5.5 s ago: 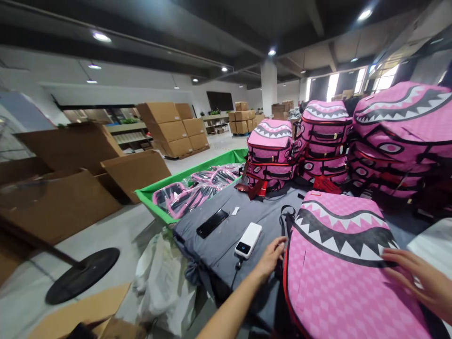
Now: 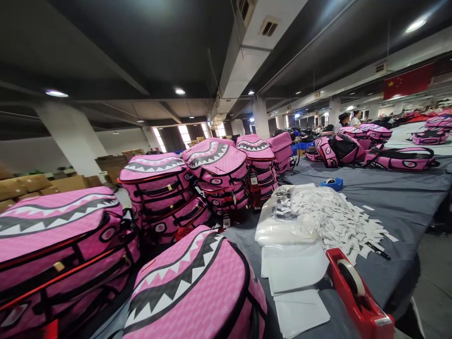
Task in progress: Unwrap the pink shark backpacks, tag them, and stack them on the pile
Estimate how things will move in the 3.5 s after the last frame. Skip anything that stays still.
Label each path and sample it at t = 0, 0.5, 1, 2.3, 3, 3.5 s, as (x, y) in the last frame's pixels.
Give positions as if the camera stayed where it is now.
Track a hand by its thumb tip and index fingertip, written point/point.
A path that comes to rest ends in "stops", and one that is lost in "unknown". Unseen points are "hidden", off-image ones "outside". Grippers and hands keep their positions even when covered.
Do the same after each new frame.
pink shark backpack: (198, 294) hidden hidden (198, 320) stops
thin white wrapping sheet: (301, 312) (301, 312) (301, 312) outside outside outside

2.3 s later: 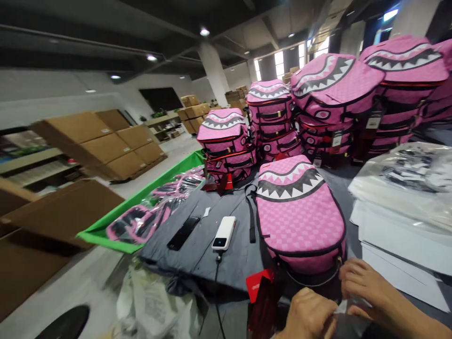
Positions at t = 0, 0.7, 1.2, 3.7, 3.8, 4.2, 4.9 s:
pink shark backpack: (300, 217) (300, 217) (300, 217) hidden (289, 199) (298, 214) (300, 198)
thin white wrapping sheet: (342, 308) (297, 289) (331, 303) hidden hidden (320, 285) (316, 243)
left hand: (337, 320)/(337, 316) (278, 271)/(279, 268) (320, 298)/(311, 288) unknown
right hand: (342, 309)/(345, 296) (332, 283)/(309, 276) (344, 296)/(341, 275) unknown

